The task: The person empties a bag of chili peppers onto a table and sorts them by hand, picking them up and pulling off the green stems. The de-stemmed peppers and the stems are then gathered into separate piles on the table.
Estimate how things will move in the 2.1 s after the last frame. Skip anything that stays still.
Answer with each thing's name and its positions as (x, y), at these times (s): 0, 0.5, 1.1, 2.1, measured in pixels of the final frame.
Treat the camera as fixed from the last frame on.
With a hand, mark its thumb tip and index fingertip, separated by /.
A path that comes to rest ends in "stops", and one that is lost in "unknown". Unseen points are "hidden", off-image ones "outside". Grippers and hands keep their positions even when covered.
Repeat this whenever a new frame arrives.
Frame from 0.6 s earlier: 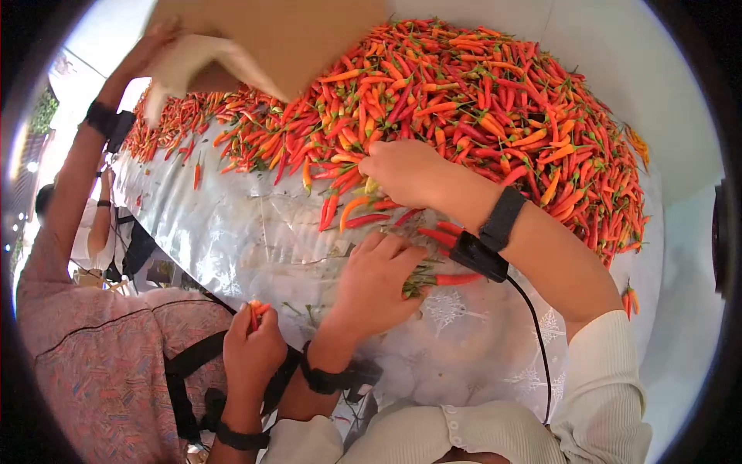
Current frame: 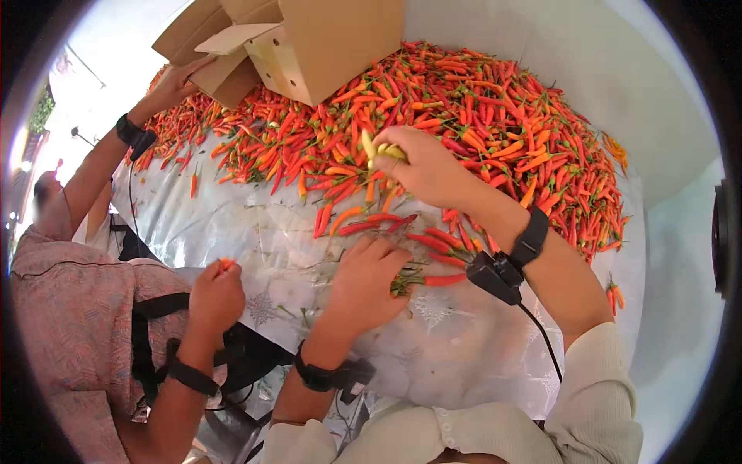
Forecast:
bunch of pale yellow-green chili peppers: (380, 151) (452, 177) (500, 214) (627, 241)
left hand: (407, 287)/(409, 258) (406, 300)/(398, 258) (426, 305)/(428, 257) (530, 319)/(530, 300)
right hand: (376, 162)/(378, 150) (462, 163)/(452, 168) (514, 200)/(506, 206) (629, 246)/(631, 239)

